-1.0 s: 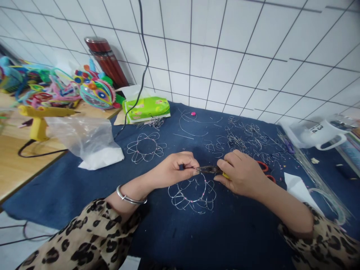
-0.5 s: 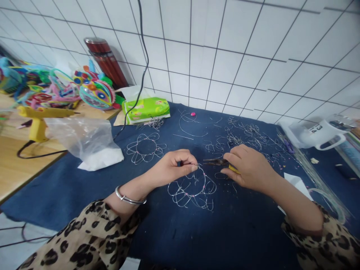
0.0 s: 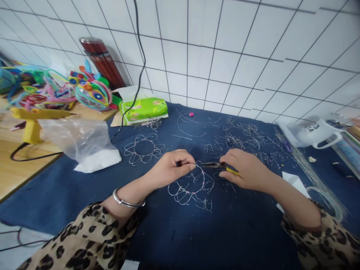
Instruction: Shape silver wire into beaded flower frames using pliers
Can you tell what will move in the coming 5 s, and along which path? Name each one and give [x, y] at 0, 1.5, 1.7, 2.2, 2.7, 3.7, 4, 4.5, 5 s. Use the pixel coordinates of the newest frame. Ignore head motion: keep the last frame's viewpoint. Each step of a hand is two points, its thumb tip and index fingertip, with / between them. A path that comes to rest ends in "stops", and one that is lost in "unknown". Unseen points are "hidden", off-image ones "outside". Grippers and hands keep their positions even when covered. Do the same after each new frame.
yellow-handled needle-nose pliers: [220, 166] [217, 165] [216, 166] [214, 168] [215, 168] [213, 172] stops
right hand: [222, 175]/[221, 164] [217, 173]/[218, 165] [216, 174]/[217, 166] [214, 175]/[214, 168] [215, 176]/[215, 168] [212, 178]/[210, 174] [212, 180]/[211, 173] [214, 182]/[214, 172] [214, 180]/[216, 173]

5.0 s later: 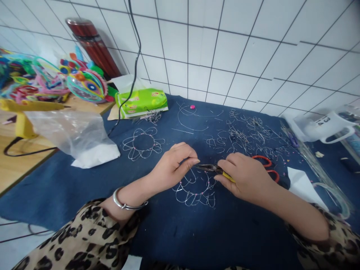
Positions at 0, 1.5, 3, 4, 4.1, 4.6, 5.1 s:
yellow-handled needle-nose pliers: [216, 170] [218, 169] [217, 170] [234, 163] [237, 169] [277, 195] [258, 192]
unfinished beaded wire flower frame: [195, 183] [196, 179] [195, 177] [199, 178] [199, 178] [199, 182] [194, 172]
left hand: [197, 159]/[197, 164] [196, 158]/[197, 162] [197, 153]/[195, 160] [198, 154]/[197, 160] [198, 155]/[197, 160] [198, 158]/[197, 160] [191, 149]/[193, 152]
right hand: [218, 177]/[220, 169] [220, 177]/[223, 167] [217, 178]/[222, 170] [232, 173]/[236, 162] [240, 179]/[241, 169] [278, 201]/[277, 194] [259, 199]/[259, 192]

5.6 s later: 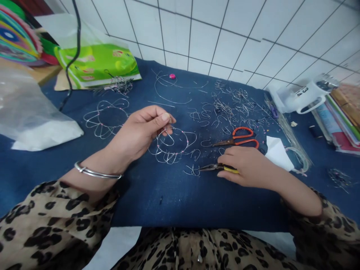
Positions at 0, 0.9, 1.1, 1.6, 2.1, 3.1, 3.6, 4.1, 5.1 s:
yellow-handled needle-nose pliers: [218, 167] [221, 160] [227, 155] [232, 155] [231, 157] [227, 147] [231, 153] [241, 154] [234, 156]
right hand: [222, 174]/[222, 166] [224, 166]/[225, 159] [227, 160]/[231, 162] [234, 159]/[247, 167] [234, 163]/[237, 157] [239, 148]/[226, 147] [233, 157]/[228, 150] [245, 159]/[243, 153] [237, 157]/[249, 165]

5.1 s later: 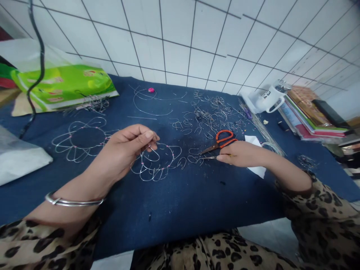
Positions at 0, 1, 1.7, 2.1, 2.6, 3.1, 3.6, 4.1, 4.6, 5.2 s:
yellow-handled needle-nose pliers: [217, 157] [218, 155] [203, 135] [201, 132] [201, 135] [203, 135] [196, 128] [186, 131] [181, 135] [184, 142]
unfinished beaded wire flower frame: [157, 159] [157, 159] [155, 158] [160, 158] [162, 164] [165, 163] [164, 156] stops
small bent wire petal: [193, 158] [193, 158] [180, 137] [177, 134] [176, 138] [178, 136] [169, 128] [165, 132] [165, 135] [165, 139]
left hand: [154, 134]/[156, 138] [154, 134]/[156, 138] [151, 130]/[155, 136] [160, 137]/[153, 141] [168, 152]/[168, 146] [167, 149]/[165, 150] [162, 146]/[162, 145] [161, 144]/[160, 144] stops
right hand: [219, 158]/[231, 163] [217, 161]/[224, 156] [204, 142]/[211, 137] [201, 138]/[208, 132] [202, 143]/[208, 136] [205, 142]/[213, 136] [199, 135]/[209, 133] [189, 136]/[200, 137] [190, 140]/[195, 141] [189, 146]/[200, 145]

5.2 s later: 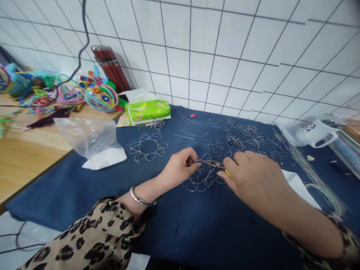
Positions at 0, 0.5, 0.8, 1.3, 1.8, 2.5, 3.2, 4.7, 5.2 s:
yellow-handled needle-nose pliers: [220, 166] [221, 165] [225, 164] [215, 163] [214, 166] [221, 160] [222, 154] [216, 163] [213, 162]
unfinished beaded wire flower frame: [198, 175] [199, 175] [199, 175] [198, 176] [198, 177] [198, 174] [202, 170] [198, 166] [196, 167]
left hand: [198, 164]/[196, 163] [198, 164]/[196, 163] [198, 165]/[196, 163] [197, 165]/[195, 164] [197, 166]/[196, 165] [200, 164]/[200, 164] [199, 161]/[198, 164] [194, 158]/[196, 160] [194, 158]/[193, 162]
right hand: [224, 171]/[234, 172] [227, 170]/[234, 173] [231, 171]/[240, 174] [237, 169]/[231, 171] [238, 170]/[230, 172] [226, 166]/[237, 167] [224, 160]/[230, 154] [216, 168]/[222, 166] [214, 167]/[220, 164]

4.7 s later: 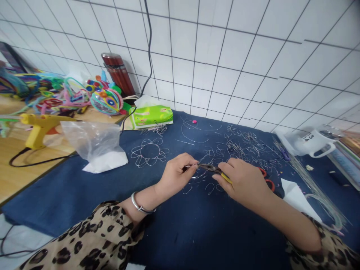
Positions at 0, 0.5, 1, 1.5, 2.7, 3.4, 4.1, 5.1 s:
yellow-handled needle-nose pliers: [217, 170] [214, 170] [214, 169] [215, 169] [223, 167] [223, 172] [222, 174] [224, 175]
unfinished beaded wire flower frame: [199, 173] [198, 174] [197, 179] [199, 173] [203, 181] [202, 182] [201, 188] [200, 191]
left hand: [195, 165]/[198, 167] [196, 164]/[194, 169] [197, 167]/[194, 169] [198, 163]/[196, 164] [201, 170]/[206, 171] [202, 171]/[206, 174] [203, 173]/[203, 177] [204, 176]/[202, 179]
right hand: [217, 176]/[223, 173] [215, 175]/[221, 172] [215, 175]/[220, 168] [212, 175]/[220, 172] [223, 174]/[226, 164] [223, 179]/[227, 169] [226, 180]/[229, 171] [226, 182]/[228, 171]

